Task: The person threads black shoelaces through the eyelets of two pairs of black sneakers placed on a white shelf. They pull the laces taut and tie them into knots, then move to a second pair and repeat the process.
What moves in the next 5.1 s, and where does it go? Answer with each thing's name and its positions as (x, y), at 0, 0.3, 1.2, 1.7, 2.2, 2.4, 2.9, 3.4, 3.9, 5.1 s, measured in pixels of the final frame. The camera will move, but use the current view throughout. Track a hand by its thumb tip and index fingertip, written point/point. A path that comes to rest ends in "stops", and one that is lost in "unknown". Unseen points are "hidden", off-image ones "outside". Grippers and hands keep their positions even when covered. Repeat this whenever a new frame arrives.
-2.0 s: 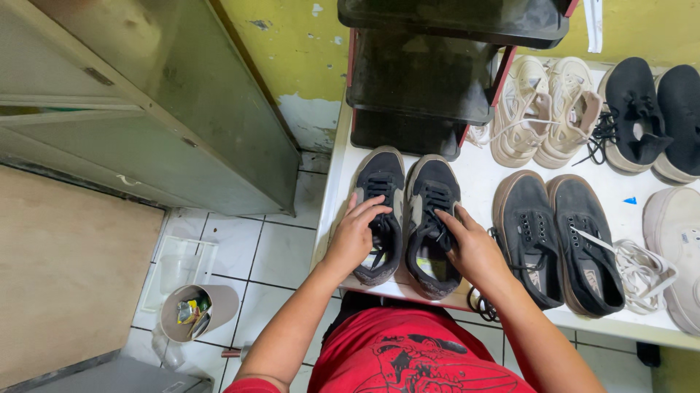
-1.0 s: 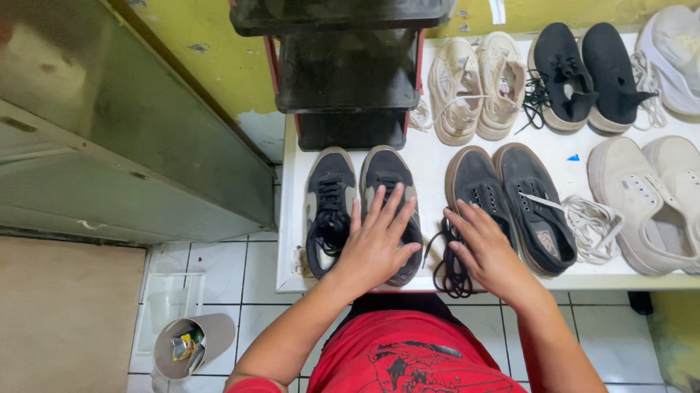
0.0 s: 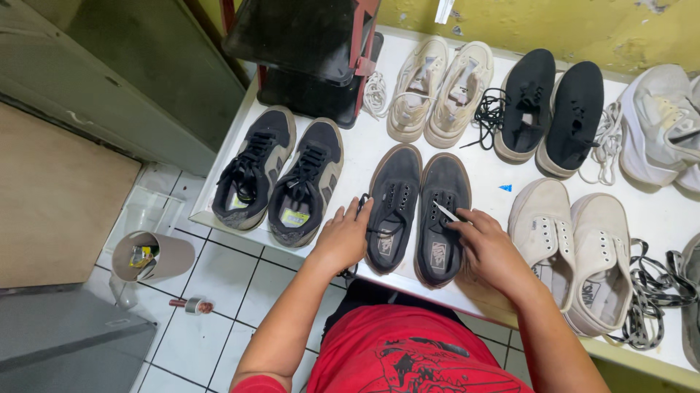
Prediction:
black shoelace: (352, 253) (346, 257) (389, 209) (369, 194) (415, 190) (420, 188) (443, 188) (434, 191) (490, 163) (426, 199)
black shoelace: (349, 265) (344, 268) (389, 210) (371, 202) (421, 195) (431, 191) (476, 188) (437, 194) (562, 147) (527, 185)
bundle of white shoelaces: (470, 235) (458, 230) (487, 246) stops
left hand: (357, 237)/(364, 198) (345, 229)/(354, 198) (385, 205)/(388, 187) (376, 190)/(376, 177) (364, 176)/(368, 172) (332, 168)/(346, 169) (326, 199)/(339, 175) (406, 176)/(425, 155) (355, 174)/(356, 158) (377, 188)/(382, 180)
right hand: (462, 243)/(450, 223) (448, 232)/(447, 225) (388, 228)/(388, 207) (415, 203)/(409, 196) (494, 165)/(486, 164) (527, 154)/(517, 156) (595, 140)/(606, 126) (464, 186)/(455, 168) (639, 99)/(637, 85) (453, 217)/(447, 206)

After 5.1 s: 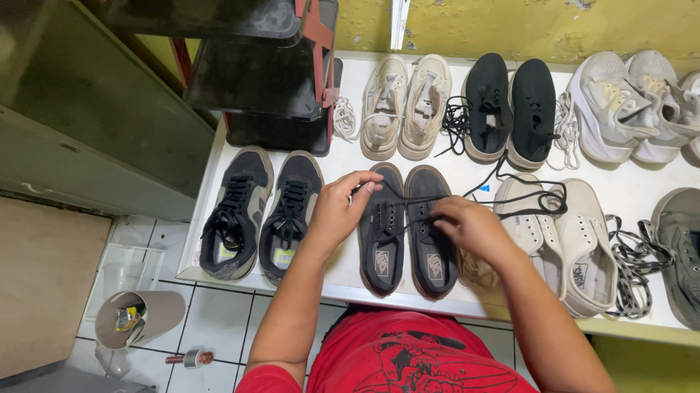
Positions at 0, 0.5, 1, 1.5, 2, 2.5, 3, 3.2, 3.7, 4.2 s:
black Vans sneaker (left foot): (383, 229) (383, 229) (383, 229) (383, 227) (369, 229) (359, 230) stops
black shoelace: (421, 201) (457, 191) (453, 206) (464, 193) (455, 197) (449, 193) (451, 193) stops
left hand: (372, 186)/(378, 178) (416, 205)/(429, 198) (417, 204)/(419, 197) (386, 254)/(378, 198) (358, 245)/(358, 206) (372, 243)/(360, 212) (363, 235)/(363, 214) (366, 228)/(364, 215) (369, 220)/(367, 213) (363, 222)/(358, 220)
right hand: (447, 222)/(443, 211) (479, 205)/(476, 182) (456, 213)/(453, 194) (429, 214)/(426, 207) (419, 222)/(418, 216) (397, 211)/(398, 205) (385, 206)/(386, 204) (385, 206)/(385, 204) (382, 208)/(380, 203) (390, 199)/(383, 194)

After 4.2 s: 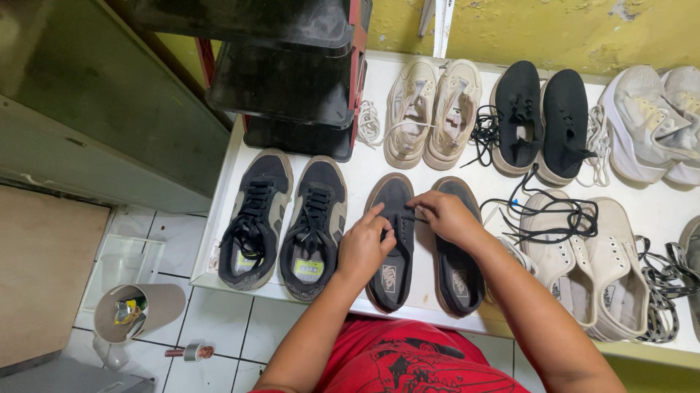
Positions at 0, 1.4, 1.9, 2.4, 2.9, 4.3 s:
black shoelace: (487, 203) (454, 221) (432, 220) (431, 216) (440, 216) (430, 263)
left hand: (390, 233)/(385, 230) (386, 243)/(380, 234) (377, 242)/(379, 233) (377, 239)/(380, 230) (377, 231)/(375, 222) (390, 243)/(390, 236)
right hand: (418, 209)/(410, 203) (503, 194)/(502, 189) (399, 244)/(395, 237) (394, 243)/(398, 233) (390, 245)/(385, 232) (482, 273)/(467, 272)

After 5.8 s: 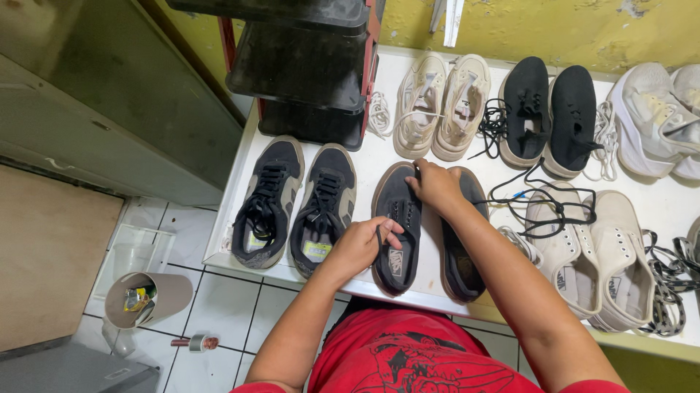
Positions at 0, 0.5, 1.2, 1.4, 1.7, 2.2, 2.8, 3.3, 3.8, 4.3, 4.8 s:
black shoelace: (416, 186) (415, 183) (461, 184) (460, 162) (449, 194) (449, 148) (417, 190) (416, 175) (423, 162) (432, 139) (454, 141)
left hand: (390, 222)/(399, 231) (382, 220)/(390, 228) (437, 184)/(444, 178) (398, 156)/(404, 157) (409, 186)/(431, 149) (434, 152)/(442, 162) (407, 201)/(412, 201) (407, 179)/(407, 169) (420, 168)/(416, 158) (375, 157)/(376, 142) (413, 204)/(413, 196)
right hand: (407, 180)/(416, 166) (415, 174)/(420, 160) (505, 201)/(494, 194) (594, 193)/(586, 191) (532, 201)/(516, 185) (428, 198)/(427, 191) (427, 184)/(428, 183) (436, 178)/(427, 170) (421, 197)/(417, 172) (490, 123)/(493, 108) (497, 101)/(492, 82)

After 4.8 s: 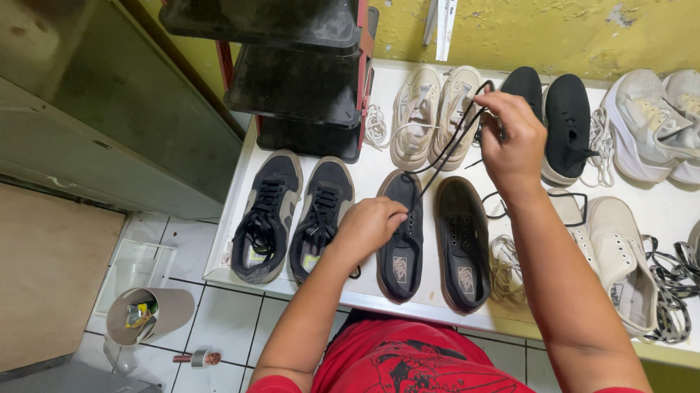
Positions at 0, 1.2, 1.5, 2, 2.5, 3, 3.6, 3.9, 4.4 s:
black shoelace: (443, 156) (418, 174) (415, 176) (406, 172) (407, 174) (407, 197) (467, 194) (496, 180) (491, 192)
left hand: (406, 218)/(406, 210) (392, 209)/(390, 200) (388, 210)/(385, 200) (388, 205)/(385, 193) (388, 205)/(386, 196) (389, 202)/(383, 199) (396, 185)/(393, 178) (404, 210)/(417, 193) (417, 197)/(424, 182)
right hand: (483, 117)/(476, 99) (406, 224)/(409, 214) (399, 221)/(401, 214) (401, 211)/(400, 204) (398, 212)/(402, 208) (424, 218)/(425, 219) (582, 205)/(563, 201) (658, 212)/(640, 206) (620, 176)/(603, 174)

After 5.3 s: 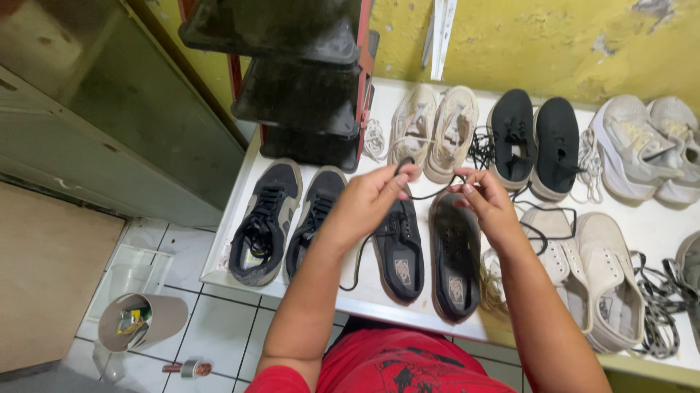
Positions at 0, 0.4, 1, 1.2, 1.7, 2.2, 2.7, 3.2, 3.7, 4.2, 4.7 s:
black shoelace: (421, 194) (410, 203) (380, 203) (390, 215) (398, 215) (403, 217) (404, 215) (405, 214) (420, 206) (437, 182) (480, 206)
left hand: (404, 182)/(403, 179) (421, 205)/(423, 191) (392, 194)/(392, 186) (401, 210)/(399, 206) (399, 222)/(396, 219) (400, 220)/(397, 217) (401, 223)/(396, 218) (399, 220)/(397, 215) (408, 223)/(406, 215) (436, 192)/(436, 179) (396, 241)/(389, 228)
right hand: (463, 186)/(462, 187) (428, 208)/(431, 201) (401, 253)/(410, 219) (404, 236)/(412, 214) (418, 225)/(416, 212) (419, 227)/(414, 213) (416, 219)/(414, 211) (410, 217)/(412, 213) (446, 189)/(443, 191) (428, 211)/(420, 204) (592, 191)/(571, 192)

